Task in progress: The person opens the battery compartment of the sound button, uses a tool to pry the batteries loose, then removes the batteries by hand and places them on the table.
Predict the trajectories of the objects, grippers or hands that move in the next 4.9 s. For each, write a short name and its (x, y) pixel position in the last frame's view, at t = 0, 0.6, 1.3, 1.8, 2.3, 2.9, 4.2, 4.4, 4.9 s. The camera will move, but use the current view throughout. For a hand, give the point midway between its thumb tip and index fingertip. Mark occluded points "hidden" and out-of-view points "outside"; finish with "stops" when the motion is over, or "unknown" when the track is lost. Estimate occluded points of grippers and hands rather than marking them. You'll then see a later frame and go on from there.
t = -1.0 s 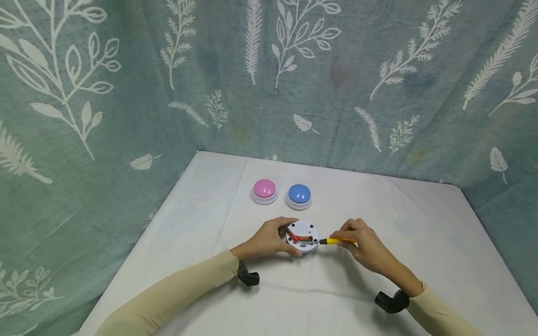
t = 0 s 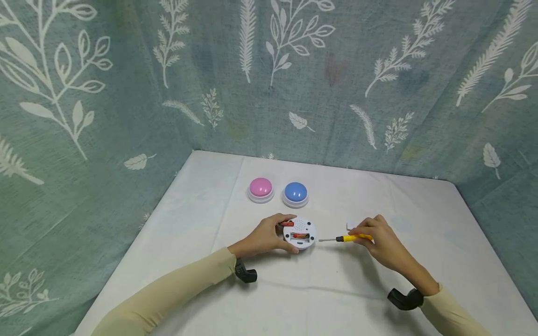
yellow-handled screwdriver: (346, 238) (381, 239) (412, 254) (411, 257) (410, 260) (416, 265) stops
right hand: (341, 238) (372, 240) (404, 256) (399, 260) (399, 256) (365, 234) (282, 234) stops

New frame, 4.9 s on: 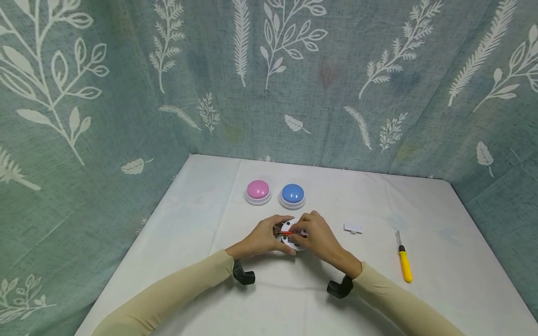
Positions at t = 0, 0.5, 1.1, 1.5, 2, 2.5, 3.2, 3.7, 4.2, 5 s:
red and black battery: (287, 233) (301, 225) (351, 217) (384, 217) (412, 221) (421, 224) (423, 226) hidden hidden (424, 227)
right hand: (279, 236) (295, 228) (343, 221) (376, 222) (405, 225) (415, 230) (417, 233) (407, 226) (376, 218) (326, 223)

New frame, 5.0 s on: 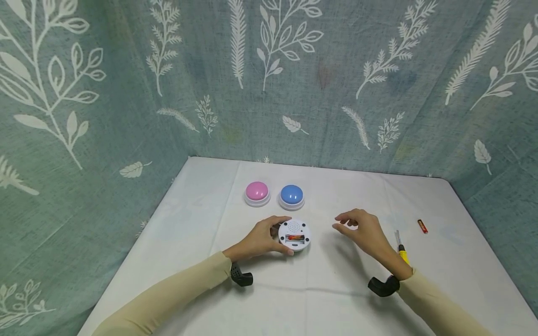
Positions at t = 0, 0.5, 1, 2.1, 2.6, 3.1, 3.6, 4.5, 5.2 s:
red and black battery: (295, 237) (295, 237) (295, 238) (298, 237) (318, 228) (346, 222) (380, 221) (412, 226) (413, 224)
right hand: (324, 223) (301, 232) (291, 237) (291, 238) (310, 230) (339, 225) (373, 224) (406, 231) (406, 230)

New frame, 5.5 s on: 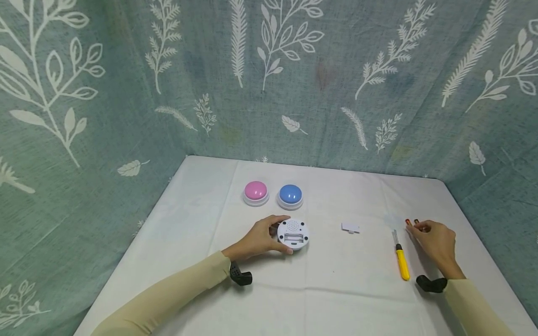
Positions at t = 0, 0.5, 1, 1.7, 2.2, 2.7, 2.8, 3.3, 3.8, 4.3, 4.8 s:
white round sound button: (293, 234) (293, 234) (294, 235) (304, 236) (320, 222) (343, 204) (345, 201) (356, 194) stops
left hand: (281, 233) (281, 233) (282, 233) (291, 233) (305, 219) (328, 203) (331, 201) (339, 192) (340, 194) (333, 193) (314, 195)
right hand: (401, 229) (371, 224) (330, 233) (301, 237) (317, 224) (338, 207) (341, 204) (352, 195) (352, 196) (356, 196) (340, 198)

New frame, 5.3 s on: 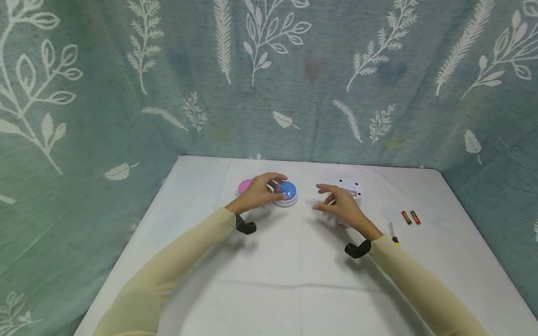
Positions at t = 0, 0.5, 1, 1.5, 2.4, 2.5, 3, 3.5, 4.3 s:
blue-topped sound button: (286, 193) (286, 193) (284, 193) (284, 193) (286, 193) (287, 194) (289, 205) (287, 215) (288, 229)
left hand: (277, 188) (266, 187) (268, 187) (269, 190) (273, 193) (273, 194) (275, 203) (273, 207) (277, 224)
right hand: (304, 195) (288, 195) (281, 194) (281, 195) (282, 194) (283, 195) (286, 205) (287, 213) (287, 218)

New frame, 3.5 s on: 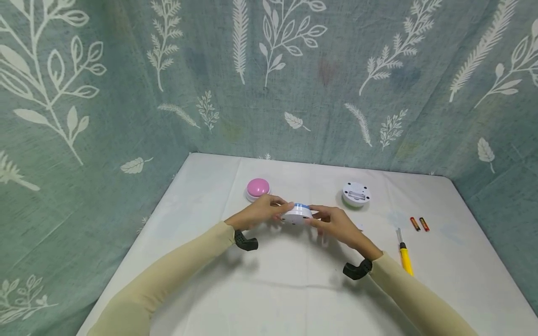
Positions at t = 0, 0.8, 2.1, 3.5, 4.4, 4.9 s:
blue-topped sound button: (297, 215) (297, 229) (299, 227) (299, 236) stops
left hand: (282, 207) (286, 224) (285, 225) (287, 236) stops
right hand: (296, 213) (296, 218) (294, 227) (296, 234) (289, 242) (291, 240)

